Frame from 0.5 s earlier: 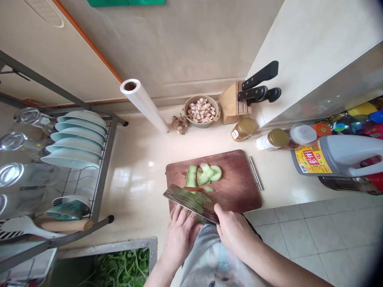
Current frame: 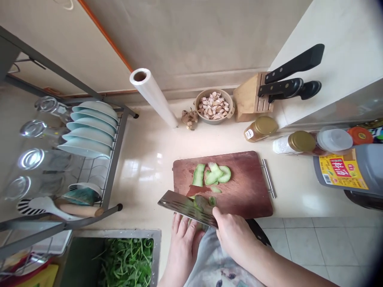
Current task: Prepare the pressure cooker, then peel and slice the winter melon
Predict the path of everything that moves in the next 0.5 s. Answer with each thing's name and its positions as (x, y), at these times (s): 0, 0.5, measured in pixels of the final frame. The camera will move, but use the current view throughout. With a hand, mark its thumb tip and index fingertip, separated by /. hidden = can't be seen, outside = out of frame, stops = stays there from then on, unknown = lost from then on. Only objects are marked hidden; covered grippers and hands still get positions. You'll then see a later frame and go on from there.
right hand: (224, 226)/(216, 219) (217, 215)/(211, 210)

